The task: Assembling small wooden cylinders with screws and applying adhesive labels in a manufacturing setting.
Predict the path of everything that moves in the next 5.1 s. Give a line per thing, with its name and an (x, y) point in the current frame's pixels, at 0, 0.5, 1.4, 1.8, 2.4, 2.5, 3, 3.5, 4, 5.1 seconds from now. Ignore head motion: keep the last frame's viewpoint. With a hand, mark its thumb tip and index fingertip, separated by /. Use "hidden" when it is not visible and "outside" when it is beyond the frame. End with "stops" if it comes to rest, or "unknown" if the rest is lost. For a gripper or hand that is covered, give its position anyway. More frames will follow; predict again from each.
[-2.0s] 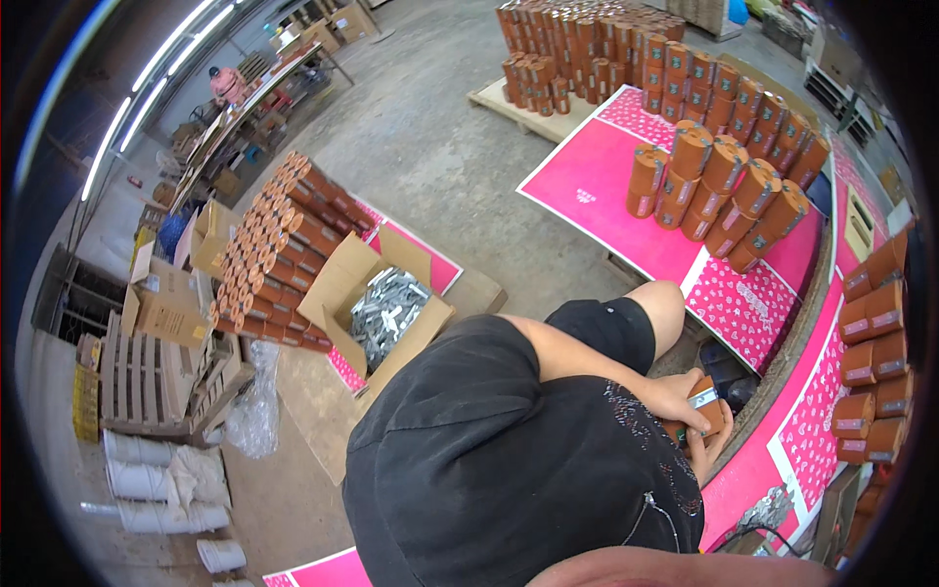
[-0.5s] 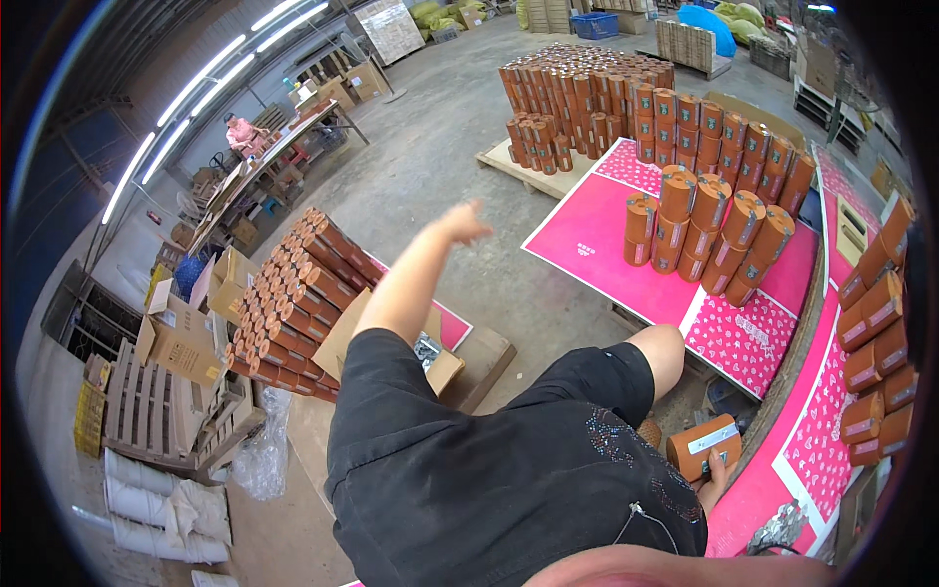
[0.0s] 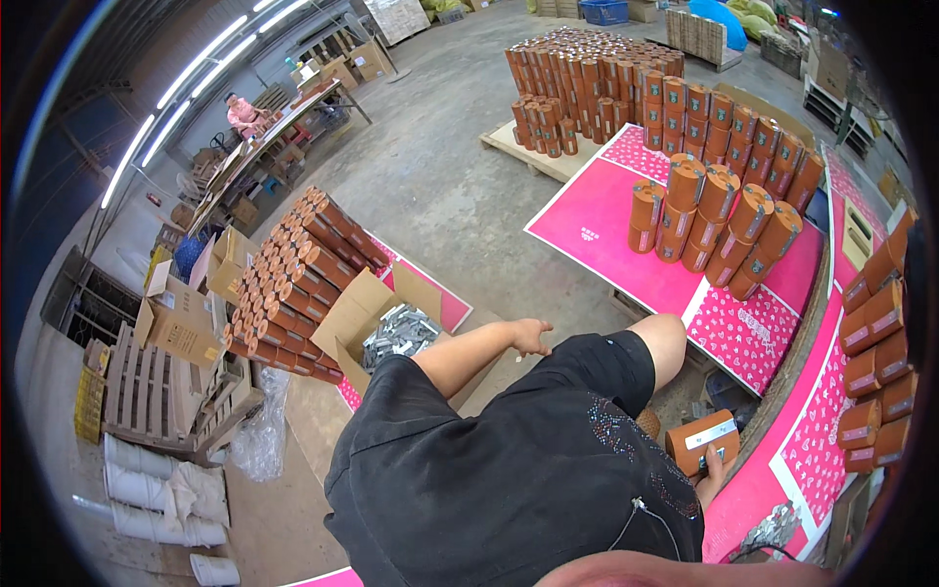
orange wooden cylinder with metal strips: (703, 443) (704, 442) (705, 443) (708, 444) (707, 445) (707, 444) (707, 445) (706, 445) (706, 443) (721, 422)
left hand: (549, 353)/(550, 326) (546, 360)/(537, 358) (439, 130)/(411, 109) (372, 80)/(346, 65) (547, 310)/(549, 274) (546, 330)/(548, 297) (533, 359)/(530, 335) (520, 366)/(513, 350) (514, 373)/(505, 360) (703, 451)/(743, 383)
right hand: (714, 448)/(730, 433) (713, 449)/(731, 433) (716, 450)/(732, 435) (717, 451)/(736, 434) (717, 452)/(735, 435) (717, 451)/(735, 434) (716, 452)/(735, 436) (715, 453)/(734, 435) (716, 451)/(733, 436) (686, 434)/(756, 422)

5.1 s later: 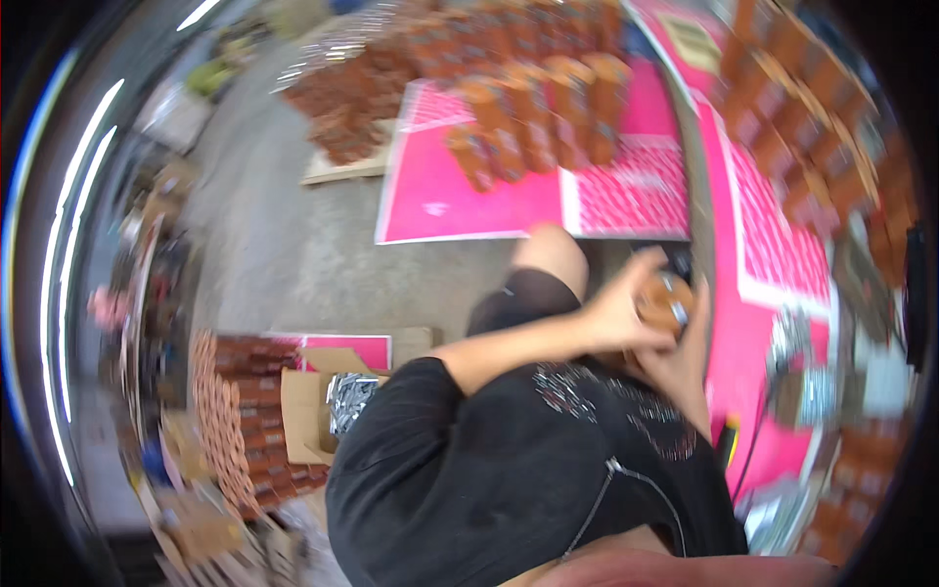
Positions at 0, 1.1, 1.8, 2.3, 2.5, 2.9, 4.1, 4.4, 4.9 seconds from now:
orange wooden cylinder with metal strips: (663, 304) (666, 312) (658, 334) (654, 334) (661, 333) (662, 344) (667, 331) (671, 332) (686, 324)
left hand: (665, 341)/(659, 255) (659, 356)/(680, 261) (644, 363)/(666, 292) (644, 365)/(666, 300) (649, 361)/(672, 299) (648, 371)/(676, 312) (650, 364)/(679, 305) (653, 362)/(679, 296) (666, 339)/(679, 279)
right hand: (637, 337)/(698, 279) (642, 355)/(681, 298) (628, 356)/(665, 308) (628, 358)/(661, 310) (633, 359)/(666, 309) (634, 368)/(670, 316) (634, 364)/(680, 309) (638, 365)/(681, 312) (661, 345)/(704, 302)

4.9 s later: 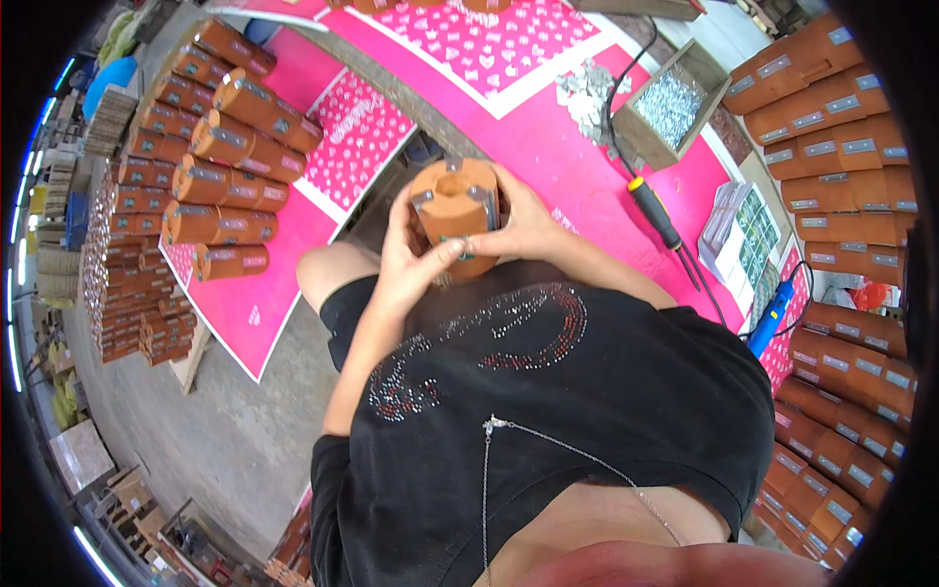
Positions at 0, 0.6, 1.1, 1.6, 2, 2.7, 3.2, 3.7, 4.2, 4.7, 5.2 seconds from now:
orange wooden cylinder with metal strips: (456, 214) (474, 76) (437, 31) stops
orange wooden cylinder with metal strips: outside outside outside outside (574, 142) (592, 175) stops
left hand: (460, 240)/(423, 177) (429, 251)/(395, 203) (429, 250)/(408, 211) (442, 249)/(422, 209) (479, 208)/(466, 158) (589, 195)/(556, 123) (587, 143)/(570, 99) (727, 269)/(719, 267) (753, 240)/(747, 248) (730, 260)/(723, 252) (726, 266)/(723, 256)
right hand: (464, 245)/(468, 166) (461, 116)/(495, 45) (462, 53)/(479, 9) outside (595, 142)/(584, 110) (766, 265)/(772, 260) (740, 275)/(747, 272) (732, 282)/(741, 276) (743, 280)/(744, 278) (743, 276)/(748, 273) (736, 278)/(748, 267)

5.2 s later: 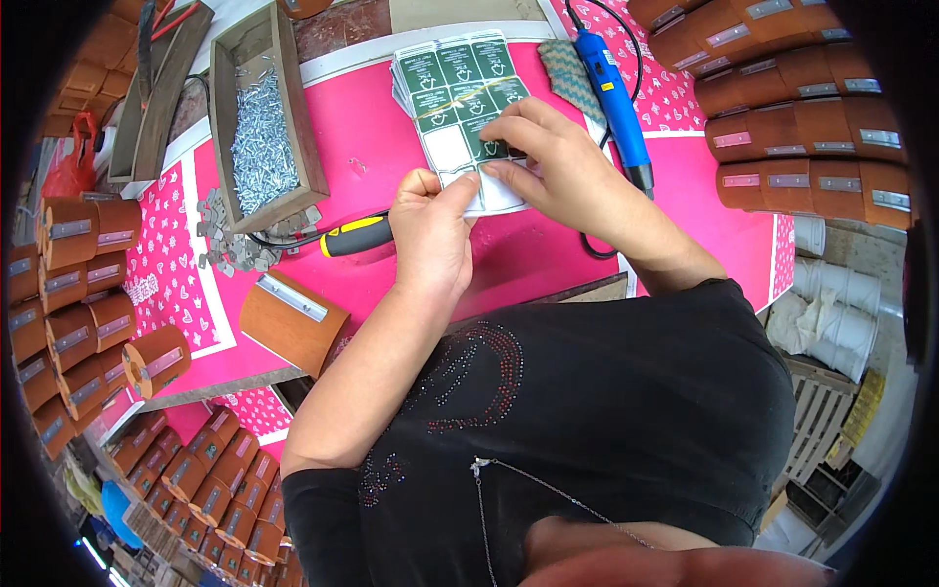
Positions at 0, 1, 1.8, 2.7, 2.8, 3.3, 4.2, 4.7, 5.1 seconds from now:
sheet of green adhesive labels: (469, 120) (477, 144) (217, 372) (216, 479) (218, 467) (235, 408) (213, 405) (235, 345) (234, 345)
green adhesive label: (486, 138) (485, 126) (226, 323) (213, 437) (217, 418) (209, 402) (204, 343) (298, 284) (297, 285)
left hand: (473, 171)/(457, 171) (468, 158)/(454, 158) (250, 375)/(222, 360) (253, 461)/(261, 473) (246, 460)/(254, 470) (248, 425)/(235, 414) (245, 417)/(218, 409) (295, 335)/(251, 336) (300, 327)/(258, 324)
right hand: (497, 166)/(493, 137) (494, 151)/(498, 148) (278, 360)/(255, 359) (254, 451)/(239, 457) (239, 431)/(226, 434) (221, 419)/(208, 414) (194, 368)/(194, 356) (275, 299)/(276, 285) (272, 302)/(277, 284)

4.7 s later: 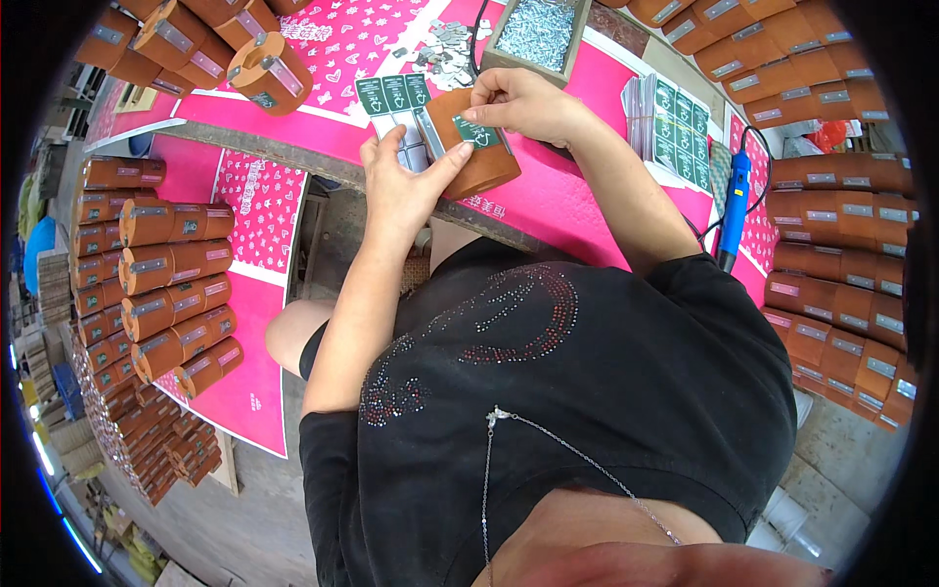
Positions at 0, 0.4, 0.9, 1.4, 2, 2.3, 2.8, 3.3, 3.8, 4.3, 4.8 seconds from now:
orange wooden cylinder with metal strips: (469, 144) (470, 143) (471, 143) (471, 143) (473, 146) (472, 139) (451, 128) (328, 19) (317, 36) stops
sheet of green adhesive labels: (399, 114) (399, 114) (399, 112) (399, 113) (400, 114) (403, 109) (372, 154) (401, 135) (412, 141) (400, 145) (341, 159)
green adhesive label: (475, 132) (472, 132) (471, 132) (471, 134) (470, 138) (473, 131) (467, 131) (411, 98) (357, 70) (309, 50) (309, 50)
green adhesive label: hidden hidden hidden hidden hidden hidden hidden hidden hidden (355, 139) (291, 157)
left hand: (466, 151)/(394, 132) (479, 150)/(411, 129) (472, 145)/(412, 128) (470, 150)/(411, 128) (458, 135)/(405, 125) (441, 123)/(408, 121) (373, 160)/(367, 153) (409, 173)/(406, 152) (430, 188)/(417, 158) (428, 195)/(412, 163) (356, 190)/(338, 164)
right hand: (465, 119)/(473, 112) (461, 119)/(471, 113) (459, 120)/(470, 115) (462, 123)/(473, 116) (474, 144)/(486, 90) (466, 141)/(490, 86) (433, 110)/(451, 43) (333, 22)/outside outside outside outside

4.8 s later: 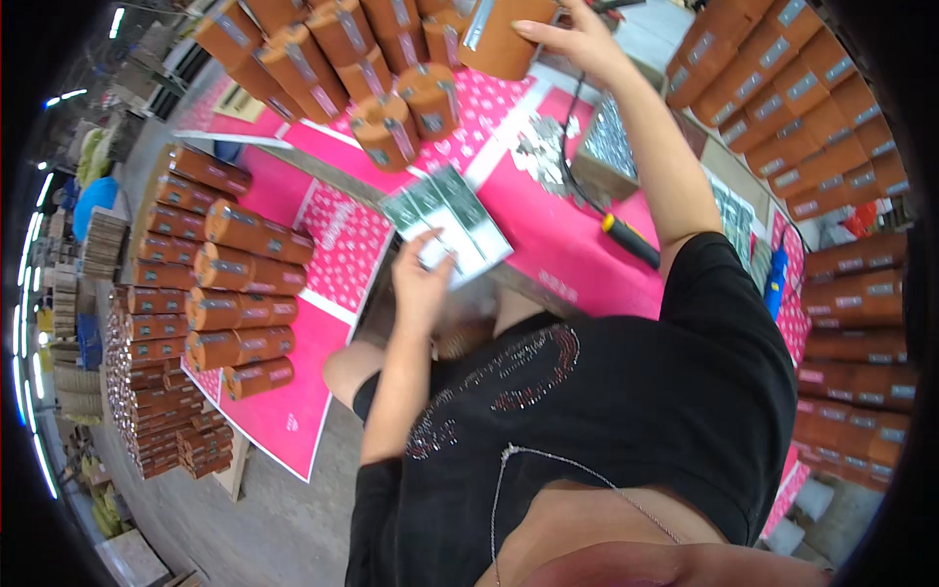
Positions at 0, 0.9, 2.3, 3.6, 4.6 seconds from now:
orange wooden cylinder with metal strips: (505, 34) (562, 238) stops
sheet of green adhesive labels: (446, 226) (469, 284) (428, 269) (476, 272) (406, 202)
green adhesive label: (402, 213) hidden (466, 250) (525, 174) (582, 189)
left hand: (455, 255)/(442, 229) (467, 273)/(465, 259) (480, 279)/(468, 263) (446, 262)/(450, 251) (481, 244)/(445, 214)
right hand: (518, 33)/(525, 3) (519, 241)/(521, 199) (496, 278)/(495, 264) (544, 198)/(535, 184) (592, 184)/(589, 181)

